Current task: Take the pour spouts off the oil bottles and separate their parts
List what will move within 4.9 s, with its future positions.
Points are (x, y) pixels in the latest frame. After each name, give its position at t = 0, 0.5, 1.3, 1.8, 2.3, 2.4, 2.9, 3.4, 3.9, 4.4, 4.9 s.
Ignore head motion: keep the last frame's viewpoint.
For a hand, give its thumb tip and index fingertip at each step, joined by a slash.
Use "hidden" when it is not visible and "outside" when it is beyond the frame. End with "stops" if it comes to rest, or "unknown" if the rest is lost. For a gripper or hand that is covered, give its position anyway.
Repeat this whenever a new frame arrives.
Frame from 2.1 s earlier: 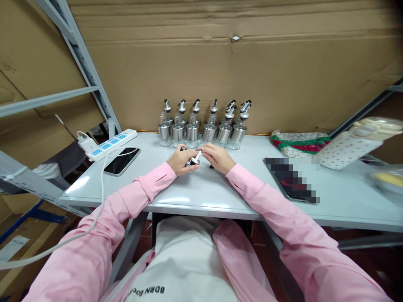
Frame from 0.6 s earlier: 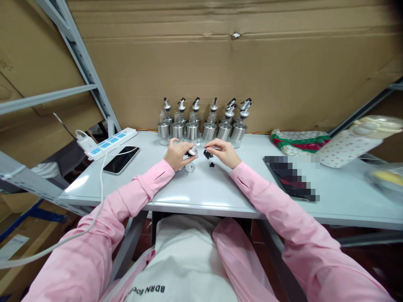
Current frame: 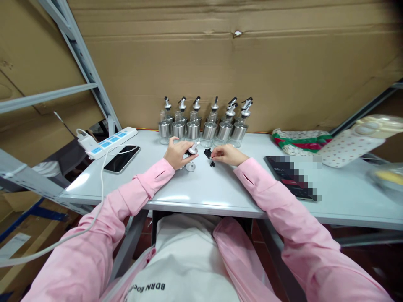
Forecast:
silver metal pour spout: (193, 150) (193, 150) (197, 155) (199, 154) (199, 153) (199, 152) (201, 149) (200, 148) (198, 147) (212, 135) (206, 142)
black spout stopper: (188, 153) (188, 153) (193, 156) (195, 154) (195, 152) (195, 152) (195, 149) (195, 148) (192, 148) (170, 136) (172, 151)
left hand: (197, 154)/(194, 147) (197, 155)/(194, 147) (200, 160)/(200, 147) (200, 159)/(197, 150) (199, 157)/(191, 154) (198, 156)/(191, 154) (198, 154)/(190, 152) (196, 152)/(189, 151) (194, 149)/(189, 147) (168, 138)/(169, 134) (169, 148)/(173, 145)
right hand: (213, 160)/(212, 159) (216, 164)/(212, 164) (203, 153)/(199, 149) (202, 155)/(198, 150) (202, 154)/(201, 152) (202, 153)/(201, 151) (205, 151)/(203, 149) (206, 149)/(204, 147) (201, 149)/(201, 148) (218, 132)/(219, 140) (211, 141)/(210, 147)

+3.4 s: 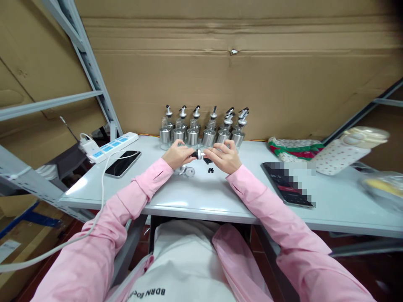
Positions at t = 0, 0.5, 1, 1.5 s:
silver metal pour spout: (200, 154) (198, 154) (211, 142) (205, 149)
black spout stopper: (195, 154) (192, 154) (171, 142) (173, 156)
left hand: (196, 158)/(190, 157) (194, 155)/(189, 153) (169, 144)/(170, 140) (170, 154)/(174, 151)
right hand: (205, 155)/(203, 153) (201, 155)/(201, 155) (217, 140)/(218, 147) (210, 148)/(210, 153)

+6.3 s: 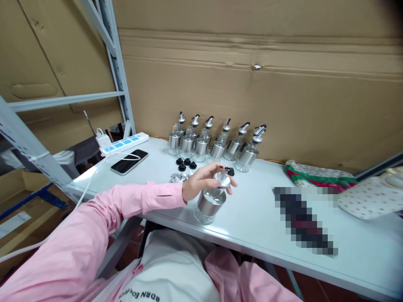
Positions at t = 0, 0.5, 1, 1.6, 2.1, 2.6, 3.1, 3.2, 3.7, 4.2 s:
glass oil bottle with steel sleeve: (210, 202) (209, 200) (203, 196) (194, 205) (193, 206) (197, 193) (207, 202) (212, 205) (235, 158) (243, 155)
silver metal pour spout: (223, 178) (222, 178) (215, 177) (215, 178) (213, 173) (254, 186) (240, 211) (247, 213) (262, 149) hidden
black spout stopper: (220, 185) (220, 185) (213, 184) (211, 184) (210, 180) (238, 182) (232, 204) (239, 205) hidden hidden
black spout lever: (228, 170) (225, 169) (221, 169) (222, 172) (220, 161) (275, 184) hidden hidden hidden hidden
small black spout tip cap: hidden hidden hidden (228, 176) (224, 163) (291, 203) hidden hidden hidden hidden
left hand: (222, 184)/(230, 175) (218, 184)/(228, 184) (212, 183)/(221, 183) (212, 187)/(225, 176) (211, 189)/(222, 173) (215, 198)/(219, 182) (216, 236)/(224, 197) (217, 238)/(228, 203) (215, 226)/(227, 223) (214, 224)/(225, 223)

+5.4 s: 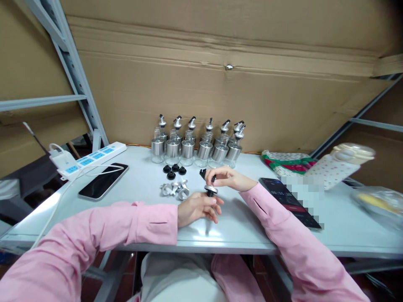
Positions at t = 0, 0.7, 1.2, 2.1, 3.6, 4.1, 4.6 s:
silver metal pour spout: (211, 188) (206, 197) (205, 195) (204, 197) (211, 234) (210, 227) (210, 219)
black spout stopper: (210, 194) (205, 204) (203, 201) hidden hidden hidden hidden
black spout lever: (213, 179) (206, 188) (205, 186) (207, 189) (204, 187) (212, 172) (208, 174)
small black spout tip cap: hidden hidden hidden hidden (218, 241) (218, 231) (216, 216)
left hand: (216, 201)/(222, 205) (218, 214)/(204, 216) (223, 203)/(210, 213) (219, 211)/(206, 212) (214, 255)/(208, 243) (218, 251)/(209, 238) (226, 242)/(211, 228)
right hand: (213, 187)/(210, 187) (204, 199)/(202, 184) (203, 194)/(206, 182) (205, 201)/(202, 184) (203, 179)/(202, 182) (213, 169)/(209, 168) (214, 173)/(207, 174)

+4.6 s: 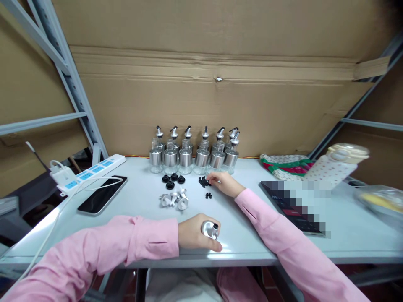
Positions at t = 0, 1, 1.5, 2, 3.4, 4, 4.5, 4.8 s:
silver metal pour spout: (210, 230) (209, 217) (204, 203) (205, 204) (207, 212) stops
small black spout tip cap: (215, 226) (212, 209) (203, 192) hidden (208, 193) stops
left hand: (227, 254)/(211, 240) (228, 233)/(212, 230) (214, 201)/(204, 220) (218, 210)/(205, 221) (224, 223)/(210, 223) (223, 219)/(208, 223) (222, 219)/(207, 219) (225, 227)/(207, 221)
right hand: (213, 181)/(207, 182) (210, 182)/(201, 183) (203, 185)/(202, 194) (201, 193)/(210, 198) (210, 200)/(205, 194) (208, 195)/(205, 190) (213, 210)/(204, 204) (212, 214)/(205, 207)

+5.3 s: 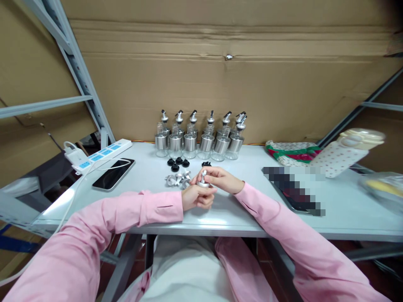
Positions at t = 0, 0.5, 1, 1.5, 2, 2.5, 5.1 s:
silver metal pour spout: (203, 182) (204, 167) (196, 172) (192, 162) (206, 150) (187, 170) (191, 176)
black spout stopper: (203, 181) (200, 170) (192, 172) (188, 160) (162, 163) (168, 165) (166, 168)
left hand: (220, 191)/(201, 197) (215, 182)/(198, 175) (190, 175)/(186, 178) (187, 152)/(184, 154) (163, 157)/(165, 158) (167, 163)/(168, 161) (160, 113)/(157, 112)
right hand: (205, 179)/(200, 182) (206, 164)/(202, 166) (197, 174)/(204, 175) (193, 155)/(204, 169) (208, 145)/(208, 156) (191, 170)/(189, 171) unknown

